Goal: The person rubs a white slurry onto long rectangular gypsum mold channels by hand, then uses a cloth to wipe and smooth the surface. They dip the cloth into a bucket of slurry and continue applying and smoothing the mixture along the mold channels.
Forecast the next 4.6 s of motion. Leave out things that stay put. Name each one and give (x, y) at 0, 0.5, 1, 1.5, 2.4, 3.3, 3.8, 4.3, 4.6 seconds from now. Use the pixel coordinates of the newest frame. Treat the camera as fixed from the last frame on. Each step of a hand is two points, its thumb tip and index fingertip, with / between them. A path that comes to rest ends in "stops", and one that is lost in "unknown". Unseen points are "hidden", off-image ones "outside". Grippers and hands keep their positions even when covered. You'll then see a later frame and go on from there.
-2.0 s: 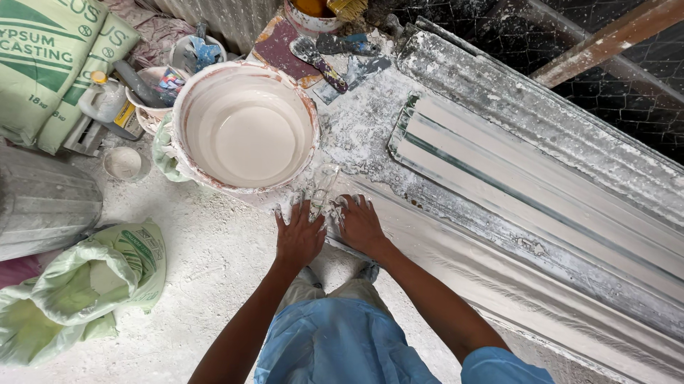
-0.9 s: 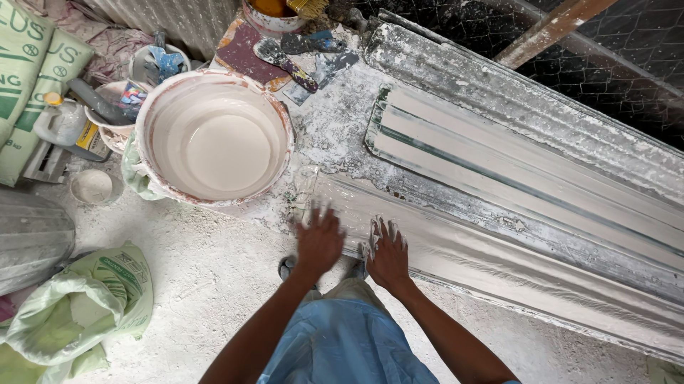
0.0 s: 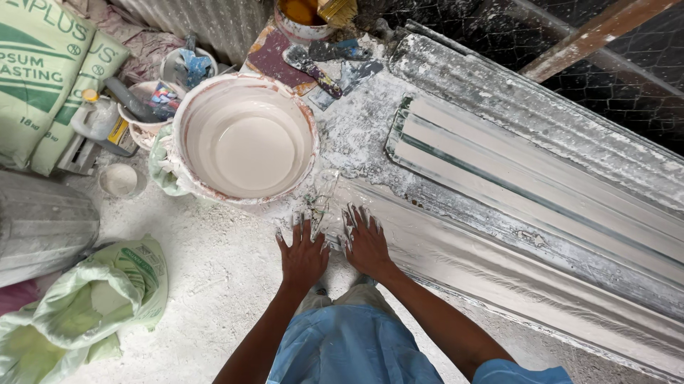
left hand: (327, 249)/(321, 235) (345, 237)/(339, 222) (391, 252)/(385, 239) (247, 218)/(230, 207) (204, 144)/(189, 137) (209, 143)/(196, 133) (200, 145)/(185, 138) (193, 145)/(182, 137) (195, 150)/(183, 143)
right hand: (346, 243)/(351, 218) (383, 258)/(395, 229) (401, 250)/(409, 229) (382, 193)/(378, 169) (294, 174)/(294, 172) (266, 157)/(271, 158) (270, 146)/(276, 148) (279, 173)/(281, 168) (297, 140)/(300, 136)

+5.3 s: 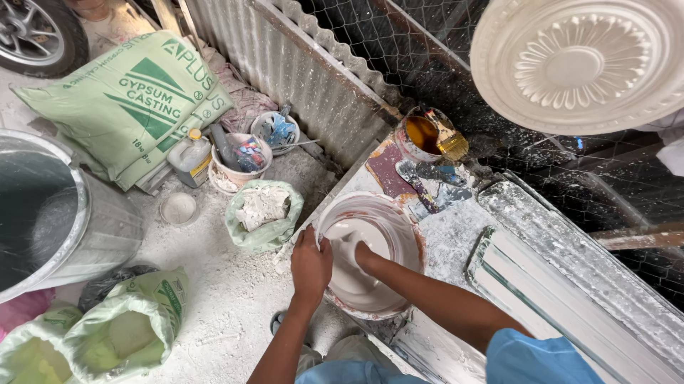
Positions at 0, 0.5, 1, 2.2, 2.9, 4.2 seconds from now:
right hand: (344, 256)/(347, 259) (365, 256)/(368, 259) (366, 264)/(366, 265) (349, 243)/(350, 242) (343, 276)/(345, 275) (356, 268)/(360, 270)

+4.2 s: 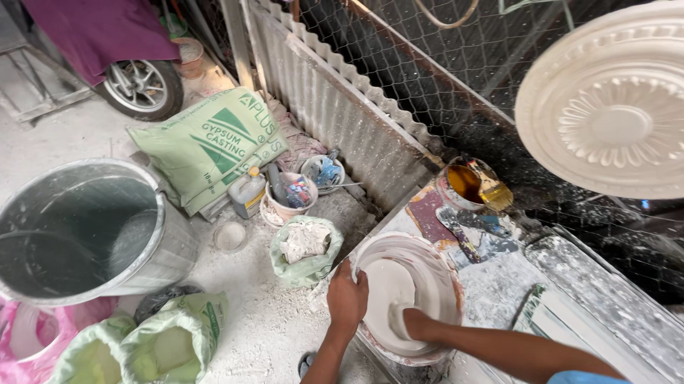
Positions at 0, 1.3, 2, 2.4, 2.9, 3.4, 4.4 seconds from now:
orange plaster-coated bucket: (404, 295) (386, 290) (381, 293) (375, 289) (372, 293) (393, 298) (433, 341)
left hand: (361, 272)/(348, 260) (340, 279)/(328, 266) (331, 295)/(312, 287) (333, 293)/(312, 283) (327, 292)/(306, 281) (360, 270)/(344, 262) (408, 338)/(402, 340)
right hand: (389, 314)/(393, 317) (469, 308)/(466, 307) (424, 245)/(429, 246) (449, 250)/(445, 248) (431, 286)/(434, 289) (445, 319)/(445, 320) (472, 341)/(469, 345)

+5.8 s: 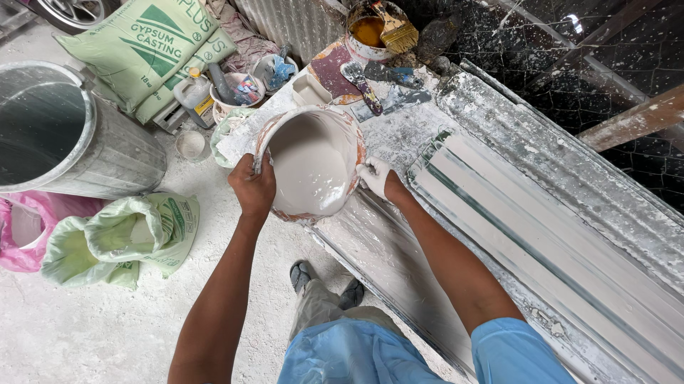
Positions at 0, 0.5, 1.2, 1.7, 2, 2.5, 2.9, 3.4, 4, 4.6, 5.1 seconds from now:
orange plaster-coated bucket: (309, 163) (310, 165) (318, 165) (326, 171) (336, 177) (350, 183) (381, 204) (440, 243) (495, 318) outside outside
left hand: (266, 154)/(260, 171) (268, 155)/(263, 172) (276, 157)/(270, 172) (287, 165)/(280, 178) (298, 172)/(291, 185) (313, 181)/(306, 191) (351, 207)/(345, 214) (423, 257)/(417, 263) (492, 349)/(489, 359) outside outside
right hand: (358, 168)/(361, 174) (359, 169)/(363, 176) (365, 170)/(367, 177) (373, 175)/(376, 182) (382, 181)/(384, 187) (396, 190)/(397, 195) (425, 205)/(425, 209) (477, 238)/(474, 240) (521, 303)/(516, 305) (609, 364)/(601, 363) outside

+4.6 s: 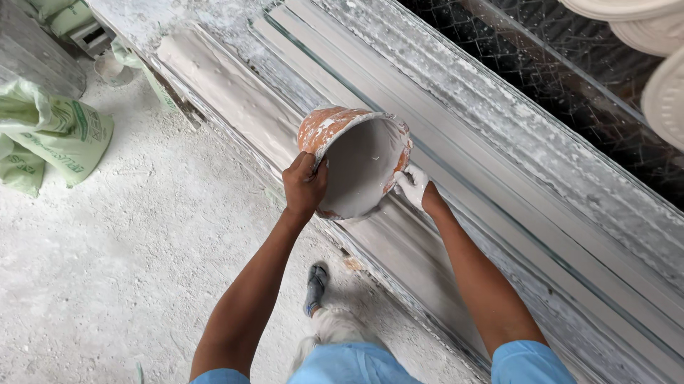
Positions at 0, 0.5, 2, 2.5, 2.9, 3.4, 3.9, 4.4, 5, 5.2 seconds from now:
orange plaster-coated bucket: (354, 163) (433, 225) outside outside outside outside outside outside outside outside
left hand: (325, 157)/(314, 166) (422, 235)/(414, 245) outside outside outside outside outside outside outside outside
right hand: (396, 174)/(395, 178) (464, 230)/(460, 232) (658, 383)/(648, 379) outside outside outside outside outside outside outside

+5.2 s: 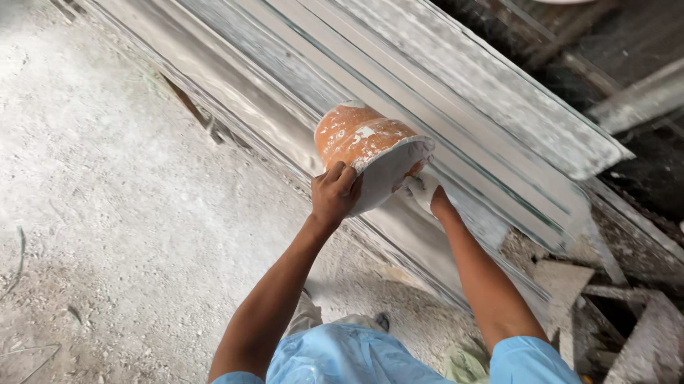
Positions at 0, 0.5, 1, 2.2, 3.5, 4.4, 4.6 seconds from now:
orange plaster-coated bucket: (372, 157) (266, 84) (187, 12) outside outside outside outside
left hand: (360, 173)/(350, 178) (228, 83)/(214, 88) (139, 9)/(122, 10) outside outside outside outside
right hand: (407, 179)/(405, 183) (317, 117)/(315, 122) (249, 59)/(252, 68) outside outside outside outside

